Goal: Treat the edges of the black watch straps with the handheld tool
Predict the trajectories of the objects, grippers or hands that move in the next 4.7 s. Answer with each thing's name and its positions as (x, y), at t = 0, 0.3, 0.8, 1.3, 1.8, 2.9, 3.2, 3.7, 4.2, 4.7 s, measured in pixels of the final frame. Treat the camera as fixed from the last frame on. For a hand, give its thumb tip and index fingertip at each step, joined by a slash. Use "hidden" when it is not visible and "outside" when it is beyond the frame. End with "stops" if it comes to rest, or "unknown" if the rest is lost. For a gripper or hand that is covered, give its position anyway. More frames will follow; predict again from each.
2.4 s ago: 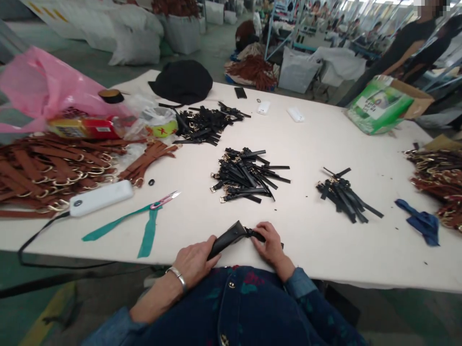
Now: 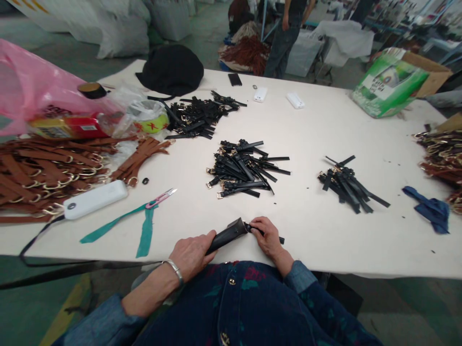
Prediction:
black handheld edge tool with hose: (227, 235) (232, 232) (228, 233) (225, 226) (232, 229) (229, 235) (229, 227) (220, 235) (228, 238) (243, 233)
left hand: (215, 251)/(214, 242) (221, 247)/(219, 238) (219, 248)/(216, 241) (217, 242)/(213, 235) (225, 243)/(220, 236) (222, 250)/(217, 242) (224, 243)/(217, 237) (215, 253)/(208, 247) (222, 254)/(217, 246) (235, 250)/(230, 242)
right hand: (253, 230)/(249, 225) (256, 229)/(249, 225) (256, 229)/(250, 226) (256, 229)/(251, 226) (256, 229)/(252, 226) (255, 228)/(252, 226) (257, 229)/(253, 226) (250, 233)/(250, 226) (259, 236)/(257, 226) (259, 235)/(259, 228)

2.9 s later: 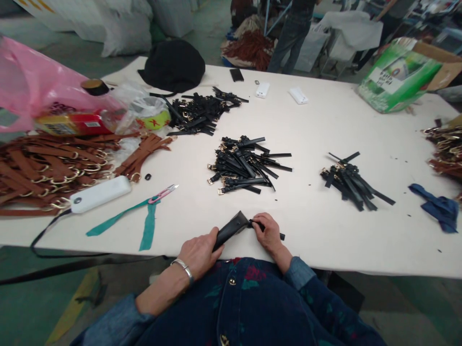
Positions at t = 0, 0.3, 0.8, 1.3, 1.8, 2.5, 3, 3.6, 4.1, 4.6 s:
black handheld edge tool with hose: (230, 230) (230, 222) (221, 230) (229, 233) (244, 228) (226, 233) (236, 237) (234, 241) stops
left hand: (223, 244)/(219, 236) (225, 237)/(219, 232) (216, 247)/(209, 241) (222, 248)/(218, 240) (236, 245)/(231, 237) (217, 250)/(211, 243) (227, 252)/(224, 244) (221, 258)/(220, 248) (222, 261)/(222, 250) (223, 257)/(220, 247)
right hand: (256, 224)/(253, 222) (258, 225)/(254, 221) (251, 229)/(251, 222) (260, 232)/(258, 222) (260, 231)/(260, 224) (260, 233)/(256, 232) (260, 236)/(258, 230) (261, 234)/(256, 227) stops

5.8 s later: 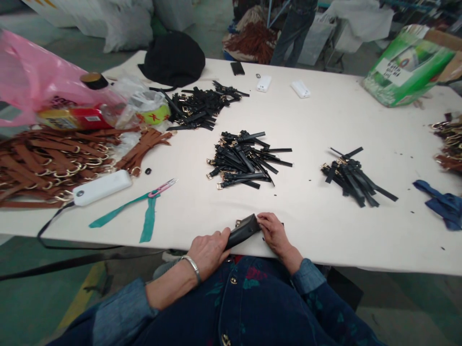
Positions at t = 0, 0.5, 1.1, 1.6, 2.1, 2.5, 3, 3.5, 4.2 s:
black handheld edge tool with hose: (242, 232) (229, 227) (231, 225) (227, 228) (234, 223) (223, 231) (234, 225) (238, 231) (233, 233)
left hand: (230, 248)/(227, 239) (223, 241)/(216, 236) (223, 238)/(216, 232) (224, 242)/(214, 235) (231, 234)/(222, 229) (216, 244)/(211, 239) (228, 239)/(223, 232) (230, 246)/(227, 240) (232, 246)/(219, 239)

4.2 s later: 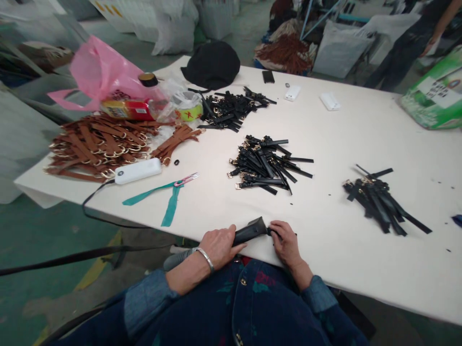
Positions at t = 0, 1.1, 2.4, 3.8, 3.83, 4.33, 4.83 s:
black handheld edge tool with hose: (248, 233) (237, 218) (228, 225) (241, 227) (240, 227) (250, 228) (237, 218)
black watch strap with gold buckle: (271, 232) (269, 230) (254, 183) (259, 184) stops
left hand: (246, 245)/(233, 236) (235, 231)/(223, 227) (225, 236)/(216, 232) (237, 238)/(226, 234) (237, 238)/(226, 234) (245, 239)/(237, 232) (234, 229)/(223, 225)
right hand: (275, 233)/(269, 227) (268, 236)/(267, 225) (259, 183)/(258, 175) (270, 230)/(268, 225) (271, 231)/(269, 225) (273, 232)/(272, 225) (273, 228)/(271, 225)

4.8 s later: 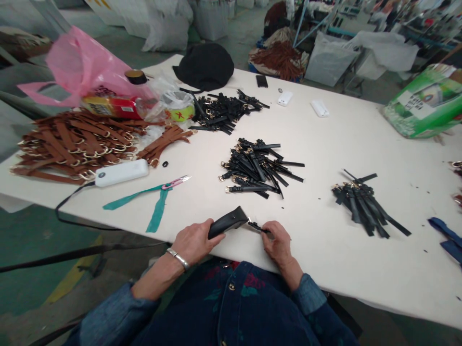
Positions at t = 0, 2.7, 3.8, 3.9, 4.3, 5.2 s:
black handheld edge tool with hose: (227, 223) (224, 233) (220, 236) (219, 237) (214, 241) (236, 235)
black watch strap with gold buckle: (264, 231) (261, 235) (261, 238) (261, 238) (259, 239) (264, 240)
left hand: (223, 235)/(212, 231) (212, 245)/(211, 236) (214, 249)/(205, 242) (212, 250)/(202, 244) (208, 254)/(199, 247) (228, 245)/(223, 236)
right hand: (264, 233)/(262, 230) (254, 237)/(249, 229) (251, 234)/(250, 232) (250, 233)/(250, 233) (243, 235)/(249, 232) (255, 241)/(253, 230)

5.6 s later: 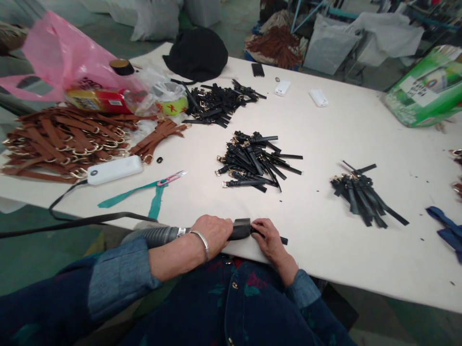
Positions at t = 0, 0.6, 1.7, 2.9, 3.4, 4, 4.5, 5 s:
black handheld edge tool with hose: (238, 230) (229, 226) (233, 229) (234, 223) (236, 229) (237, 226) (229, 224) (234, 224)
left hand: (228, 240)/(226, 231) (223, 236)/(215, 229) (226, 237)/(218, 228) (229, 231)/(221, 223) (230, 238)/(223, 228) (230, 237)/(223, 227) (222, 235)/(213, 226) (229, 234)/(222, 228)
right hand: (255, 234)/(250, 226) (256, 234)/(250, 226) (255, 234)/(251, 226) (255, 235)/(251, 226) (256, 235)/(252, 227) (256, 235)/(253, 228) (256, 235)/(253, 227) (260, 238)/(259, 225)

